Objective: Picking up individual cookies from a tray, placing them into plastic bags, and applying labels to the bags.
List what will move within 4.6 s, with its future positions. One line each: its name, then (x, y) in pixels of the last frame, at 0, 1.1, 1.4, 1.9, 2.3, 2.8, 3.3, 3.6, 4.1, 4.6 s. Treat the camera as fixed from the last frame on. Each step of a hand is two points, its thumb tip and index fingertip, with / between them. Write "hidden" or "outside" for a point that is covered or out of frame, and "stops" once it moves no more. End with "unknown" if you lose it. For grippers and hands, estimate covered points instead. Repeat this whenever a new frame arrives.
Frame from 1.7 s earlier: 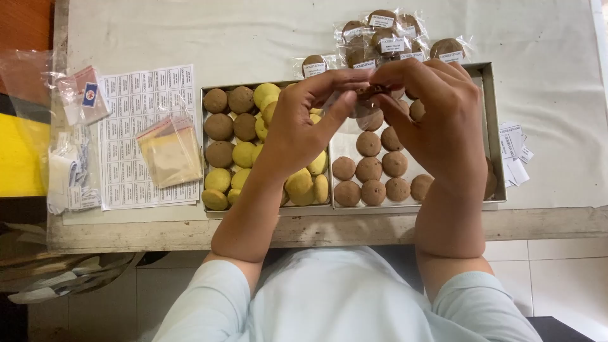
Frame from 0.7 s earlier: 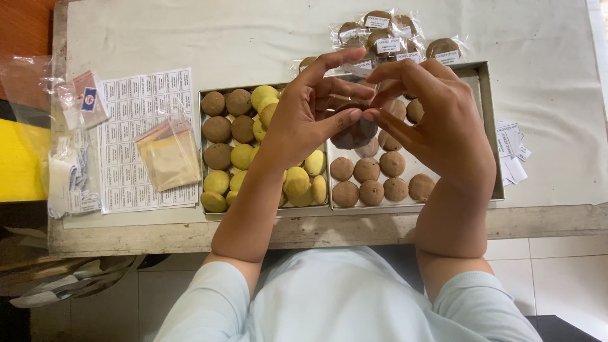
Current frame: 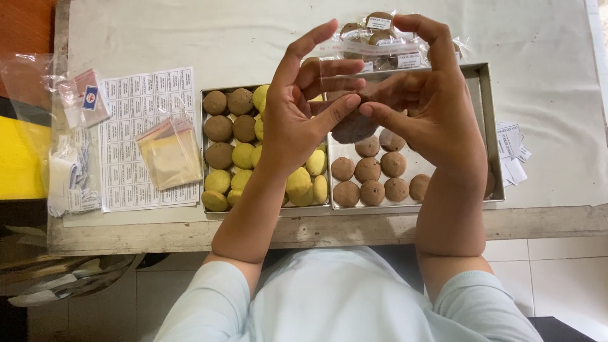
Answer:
brown cookie: (354, 121) (367, 71) (362, 80) (360, 85) (355, 86) (350, 88) (343, 87) (344, 91) (366, 122) (365, 124)
clear plastic bag: (363, 91) (362, 46) (355, 56) (356, 61) (355, 62) (350, 67) (346, 66) (347, 70) (381, 106) (382, 114)
white printed label: hidden hidden hidden hidden hidden hidden (515, 142) (529, 118) (438, 51) (382, 109)
left hand: (360, 101)/(330, 28) (367, 105)/(355, 62) (356, 103)/(347, 62) (357, 109)/(348, 66) (352, 107)/(347, 70) (350, 104)/(350, 74) (344, 103)/(344, 72) (344, 107)/(344, 76) (361, 137)/(377, 103) (360, 134)/(375, 89)
right hand: (358, 110)/(393, 27) (376, 102)/(437, 48) (390, 82)/(458, 23) (389, 73)/(449, 30) (458, 66)/(489, 49) (504, 151)/(510, 143) (507, 148)/(520, 143) (525, 118)/(540, 113) (436, 49)/(454, 35) (389, 108)/(389, 99)

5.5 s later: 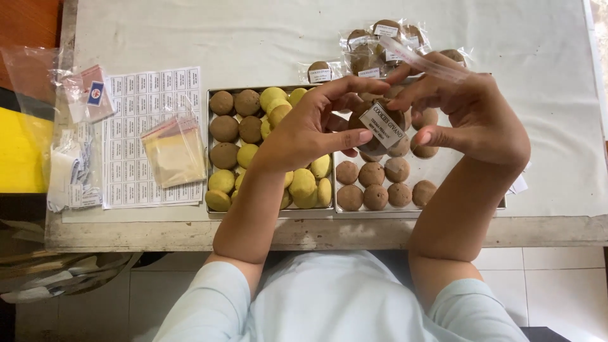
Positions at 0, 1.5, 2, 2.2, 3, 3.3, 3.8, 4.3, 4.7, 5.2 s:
brown cookie: (374, 126) (381, 126) (381, 123) (380, 122) (374, 94) (373, 92) (371, 94) stops
clear plastic bag: (394, 106) (395, 113) (395, 115) (394, 115) (380, 75) (380, 72) (380, 72) (379, 78) (379, 76) (379, 83)
white printed label: (382, 125) (380, 137) (376, 140) (375, 142) (371, 113) (372, 108) (371, 112) (364, 117) (368, 115) (369, 112)
left hand: (372, 136)/(386, 93) (374, 133)/(390, 94) (375, 135)/(390, 96) (372, 133)/(388, 96) (347, 82)/(360, 75) (343, 82)/(355, 62) (340, 89)/(327, 88) (339, 91)/(338, 76) (346, 93)/(343, 78) (337, 89)/(343, 94)
right hand: (419, 143)/(395, 107) (408, 157)/(392, 119) (400, 158)/(380, 126) (399, 161)/(378, 130) (402, 72)/(411, 78) (406, 69)/(421, 77) (406, 71)/(460, 64) (420, 99)/(409, 87) (399, 88)/(416, 82) (398, 80)/(417, 70)

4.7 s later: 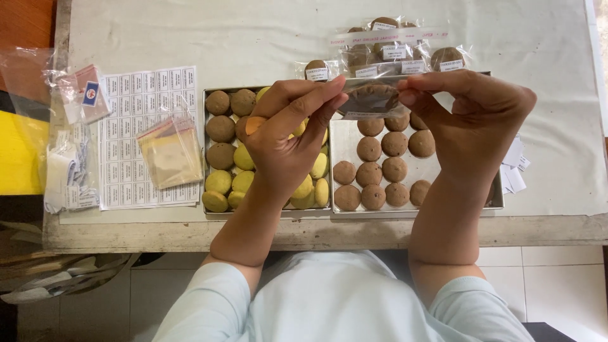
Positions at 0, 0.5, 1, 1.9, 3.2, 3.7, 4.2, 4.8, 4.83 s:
brown cookie: (371, 99) (370, 98) (369, 106) (379, 113) (373, 81) (376, 84) (359, 108) (367, 106) (366, 106)
clear plastic bag: (375, 76) (376, 84) (371, 102) (379, 111) (373, 81) (376, 84) (367, 104) (373, 105) (372, 105)
white printed label: (365, 116) (366, 113) (368, 122) (379, 132) (381, 99) (384, 104) (375, 121) stops
left hand: (342, 95)/(338, 80) (333, 91)/(338, 95) (337, 97)/(338, 98) (364, 113)/(367, 99) (357, 110)/(352, 77) (353, 111)/(349, 77) (359, 119)/(357, 97) stops
right hand: (396, 88)/(413, 82) (395, 80)/(414, 70) (398, 78)/(409, 83) (433, 55)/(438, 68) (370, 106)/(444, 29) (372, 108)/(406, 45) (358, 136)/(381, 83) (370, 125)/(387, 104) (369, 125)/(385, 103)

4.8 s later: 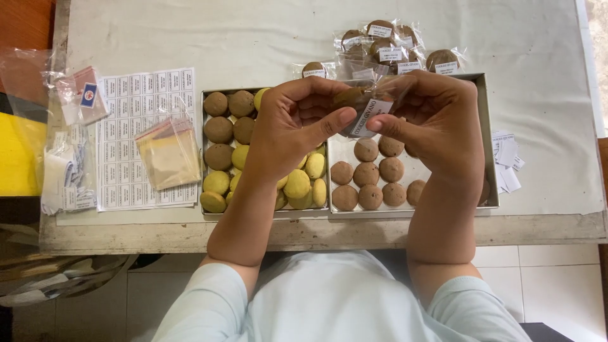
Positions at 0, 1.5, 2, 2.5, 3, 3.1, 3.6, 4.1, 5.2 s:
brown cookie: (362, 105) (371, 121) (369, 104) (452, 23) (441, 33) stops
clear plastic bag: (368, 104) (369, 124) (371, 105) (452, 23) (441, 33) stops
white printed label: (371, 118) (369, 150) (369, 127) (450, 29) (443, 37) stops
clear plastic bag: hidden hidden hidden hidden hidden hidden (164, 155) (168, 153) (217, 142)
left hand: (354, 116)/(351, 93) (359, 112)/(355, 123) (356, 119)/(347, 68) (312, 89)/(301, 44) (293, 79)/(288, 46) (285, 75)/(280, 46) (123, 128)/(108, 112) (174, 176)/(168, 166) (201, 171)/(192, 159)
right hand: (366, 125)/(381, 103) (356, 133)/(364, 78) (375, 109)/(383, 69) (463, 13)/(483, 7) (448, 31)/(468, 26) (458, 17)/(481, 9) (394, 98)/(395, 98) (414, 89)/(416, 92) (376, 100)/(372, 80)

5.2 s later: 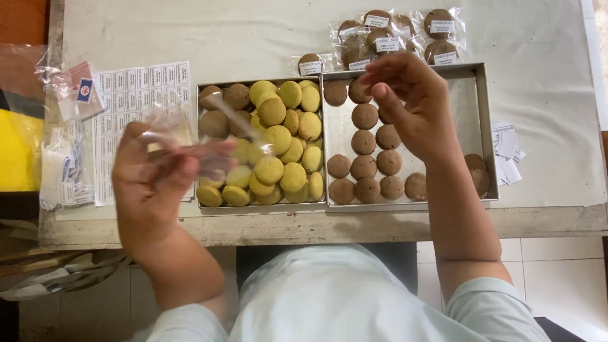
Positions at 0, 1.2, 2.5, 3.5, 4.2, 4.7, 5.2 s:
clear plastic bag: (209, 133) (327, 88) (343, 104) (317, 93) (323, 97) (343, 132) (348, 139)
brown cookie: (365, 116) (365, 116) (365, 116) (368, 114) (367, 101) (380, 90) (365, 108)
left hand: (194, 163)/(185, 151) (331, 89)/(317, 60) (331, 104)/(322, 112) (300, 87)/(308, 75) (303, 90)/(312, 80) (333, 122)/(339, 113) (332, 119)/(338, 109)
right hand: (373, 90)/(369, 70) (323, 89)/(341, 85) (367, 94)/(358, 104) (360, 126)/(385, 105) (374, 105)/(359, 89) (383, 99)/(412, 55) (369, 112)/(382, 73)

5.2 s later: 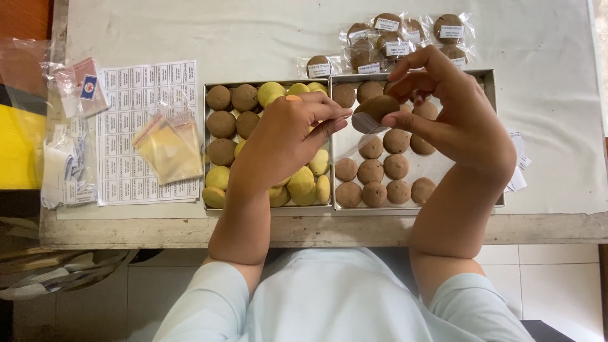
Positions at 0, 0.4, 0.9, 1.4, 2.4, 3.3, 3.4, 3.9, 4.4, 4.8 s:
clear plastic bag: (359, 144) (367, 152) (371, 141) (375, 117) (377, 102) (353, 71) (353, 70) (348, 82) (342, 92) (338, 84)
brown cookie: (376, 114) (368, 134) (365, 138) (369, 119) (379, 124) (356, 98) (354, 97) (343, 100) (341, 97) (338, 96)
left hand: (344, 125)/(350, 114) (352, 124)/(359, 114) (368, 113)/(374, 75) (365, 112)/(351, 50) (384, 144)/(388, 93) (374, 115)/(366, 62) (371, 113)/(363, 61) (361, 118)/(353, 75) (358, 115)/(349, 87) (351, 113)/(339, 77)
right hand: (382, 119)/(396, 80) (379, 127)/(378, 100) (374, 127)/(376, 79) (448, 101)/(384, 85) (402, 89)/(406, 88) (382, 96)/(408, 69) (379, 97)/(404, 68) (516, 150)/(536, 148) (507, 155)/(524, 152) (508, 157)/(525, 153)

